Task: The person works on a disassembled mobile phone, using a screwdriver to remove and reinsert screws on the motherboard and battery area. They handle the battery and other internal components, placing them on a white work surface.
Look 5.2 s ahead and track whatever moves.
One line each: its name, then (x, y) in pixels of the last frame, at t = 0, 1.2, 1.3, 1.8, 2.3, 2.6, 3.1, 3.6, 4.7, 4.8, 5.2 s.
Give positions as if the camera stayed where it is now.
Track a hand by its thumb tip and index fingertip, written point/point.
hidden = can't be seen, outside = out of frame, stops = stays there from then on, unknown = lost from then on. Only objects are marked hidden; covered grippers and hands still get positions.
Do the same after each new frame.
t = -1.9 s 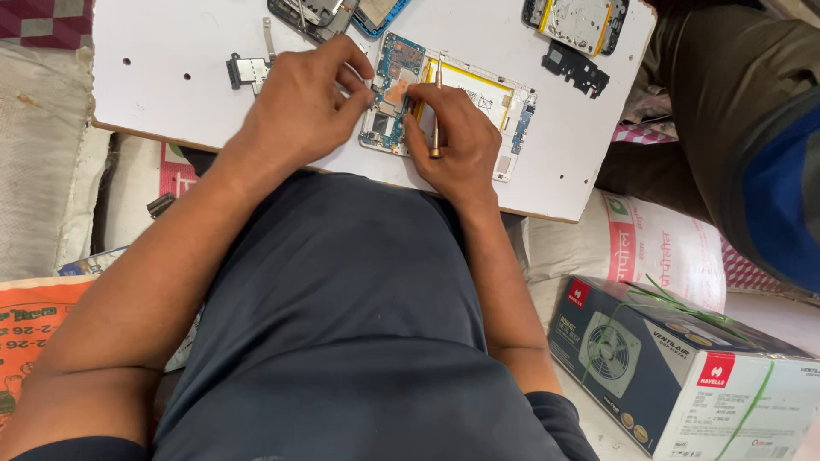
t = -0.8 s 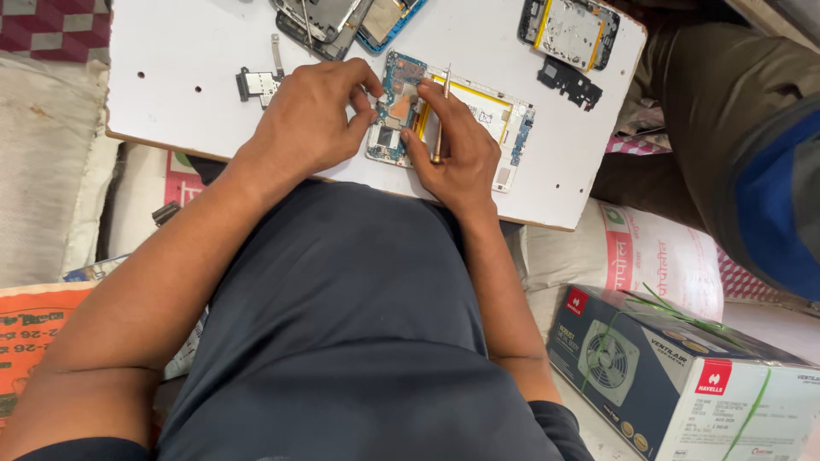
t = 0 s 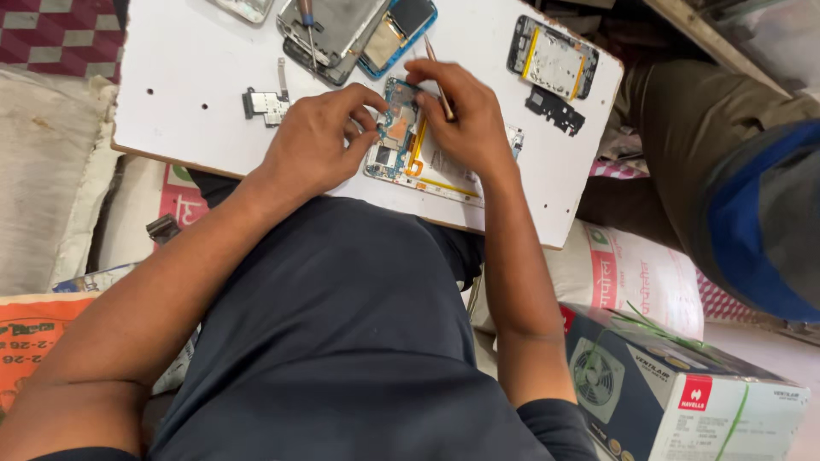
slim gold precision screwdriver: (439, 79) (432, 68) (452, 85) (460, 178) (457, 176) (459, 177) (428, 189) (416, 183) (441, 144) (435, 132) (469, 154)
left hand: (375, 134)/(379, 107) (375, 125)/(375, 104) (373, 126)/(374, 112) (388, 156)/(404, 133) (393, 169)/(407, 128) (385, 163)/(404, 130) (385, 159)/(412, 131) (368, 178)/(367, 168) (389, 156)/(372, 130) (389, 157)/(373, 130) (385, 158)/(382, 120)
right hand: (417, 99)/(407, 66) (403, 91)/(403, 72) (421, 100)/(425, 74) (440, 174)/(445, 161) (436, 171)/(443, 155) (436, 173)/(443, 157) (408, 186)/(410, 172) (397, 183)/(399, 174) (419, 149)/(424, 121) (413, 144)/(422, 113) (455, 155)/(449, 142)

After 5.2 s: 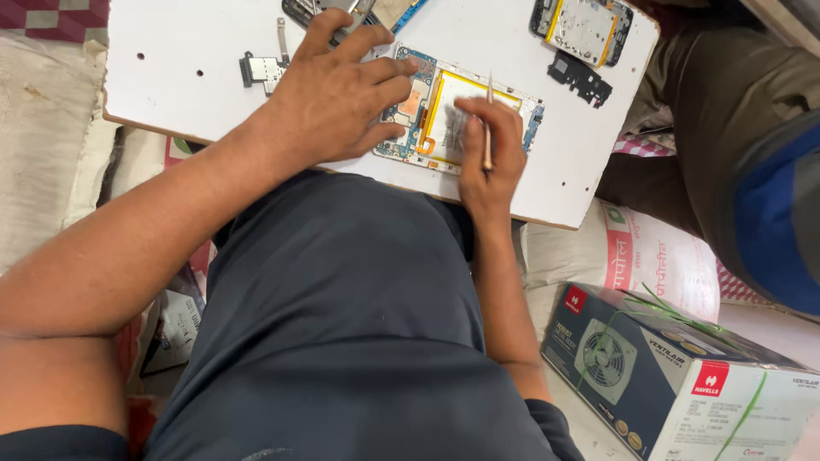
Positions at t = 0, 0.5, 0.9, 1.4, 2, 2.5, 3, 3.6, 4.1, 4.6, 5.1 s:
slim gold precision screwdriver: (488, 125) (543, 180) (443, 176) (436, 181) (445, 178) (438, 183) (437, 182) (425, 175) (445, 174) (442, 175) (436, 179)
left hand: (396, 128)/(394, 86) (395, 144)/(391, 85) (396, 145)/(392, 83) (393, 145)/(392, 80) (393, 146)/(395, 79) (395, 144)/(393, 78) (395, 146)/(395, 77) (395, 146)/(394, 80) (393, 146)/(397, 68) stops
right hand: (473, 125)/(467, 111) (544, 146)/(520, 126) (428, 161)/(417, 145) (429, 165)/(411, 148) (427, 157)/(420, 141) (428, 162)/(415, 147) (424, 162)/(413, 147) (424, 172)/(411, 151) (430, 153)/(429, 134) (428, 154)/(419, 139) (427, 160)/(413, 146)

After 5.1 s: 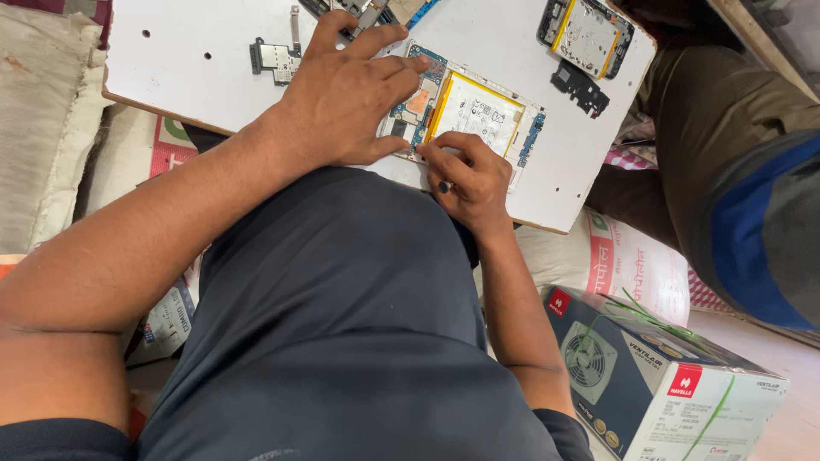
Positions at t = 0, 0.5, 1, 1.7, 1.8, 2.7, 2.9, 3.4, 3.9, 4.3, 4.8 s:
slim gold precision screwdriver: (443, 181) (442, 181) (431, 177) (463, 189) (459, 187) (457, 172) (464, 165) (457, 173) (444, 177) (435, 181) (416, 177)
left hand: (403, 141)/(411, 68) (404, 142)/(414, 68) (402, 140)/(411, 72) (403, 144)/(411, 88) (408, 140)/(412, 96) (412, 139)/(415, 128) (413, 137)/(413, 128) (410, 136)/(409, 132) stops
right hand: (435, 161)/(424, 145) (434, 161)/(424, 147) (432, 170)/(420, 149) (449, 162)/(449, 145) (447, 160)/(447, 144) (441, 149)/(439, 135) (442, 146)/(438, 131) (442, 148)/(436, 137) (437, 160)/(430, 144) (432, 167)/(425, 144) (428, 173)/(420, 150)

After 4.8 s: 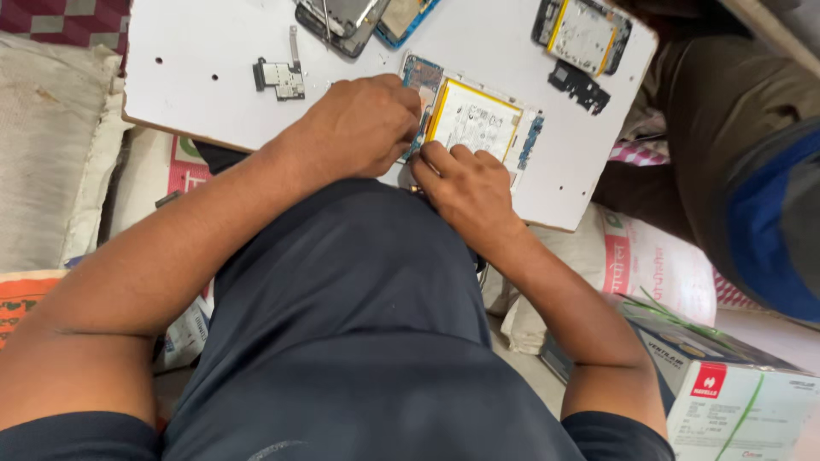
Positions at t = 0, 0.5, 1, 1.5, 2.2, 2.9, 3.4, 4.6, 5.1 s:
slim gold precision screwdriver: (416, 186) (451, 180) (460, 180) (446, 185) (457, 180) (458, 180) (449, 186) (506, 183) (457, 184)
left hand: (406, 149)/(403, 138) (408, 145)/(403, 137) (411, 144)/(402, 137) (412, 140)/(404, 135) (417, 155)/(412, 123) (406, 145)/(405, 136) (410, 141)/(416, 126) (410, 145)/(425, 84) (407, 144)/(428, 75)
right hand: (428, 181)/(418, 159) (441, 168)/(431, 153) (441, 166)/(441, 148) (437, 171)/(428, 150) (434, 162)/(441, 147) (434, 162)/(441, 147) (435, 163)/(433, 151) (550, 173)/(481, 148) (445, 167)/(440, 160)

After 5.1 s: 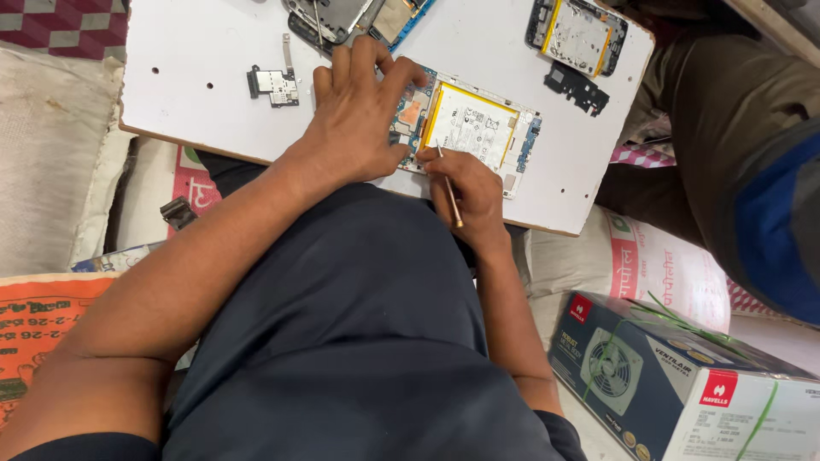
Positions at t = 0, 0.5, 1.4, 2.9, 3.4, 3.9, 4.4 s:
slim gold precision screwdriver: (448, 187) (442, 184) (442, 188) (440, 177) (437, 181) (433, 183) (430, 186)
left hand: (399, 147)/(417, 78) (389, 151)/(396, 134) (400, 162)/(418, 156) (389, 171)/(377, 152) (388, 179)/(379, 152) stops
right hand: (437, 171)/(430, 164) (426, 164)/(427, 163) (428, 168)/(425, 165) (418, 167)/(419, 152) (417, 170)/(414, 155) (415, 175)/(409, 157) (418, 179)/(405, 160)

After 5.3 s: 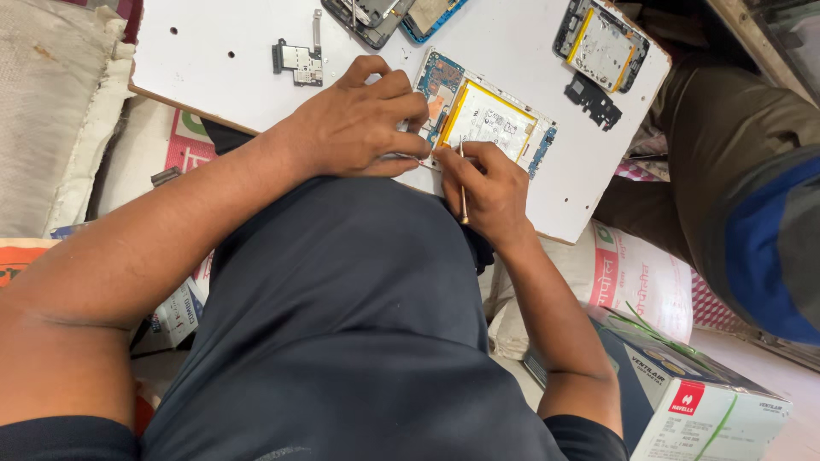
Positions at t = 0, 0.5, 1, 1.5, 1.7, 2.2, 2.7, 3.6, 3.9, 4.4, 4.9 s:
slim gold precision screwdriver: (463, 183) (455, 185) (442, 174) (474, 182) (477, 180) (475, 188) (489, 193) (491, 173) (468, 163) (465, 162) (467, 151)
left hand: (413, 166)/(414, 153) (413, 170)/(404, 150) (408, 164)/(406, 140) (408, 165)/(411, 144) (416, 152)/(415, 135) (432, 86)/(446, 59) (416, 118)/(415, 95) (420, 162)/(424, 137) (414, 162)/(411, 141) (409, 155)/(406, 141) (425, 138)/(413, 105)
right hand: (446, 168)/(438, 149) (437, 174)/(430, 156) (433, 170)/(430, 152) (449, 164)/(456, 151) (454, 162)/(462, 145) (449, 175)/(458, 156) (473, 168)/(472, 145) (474, 159)/(474, 144) (449, 163)/(454, 146) (444, 156)/(455, 141) (443, 143)/(454, 135)

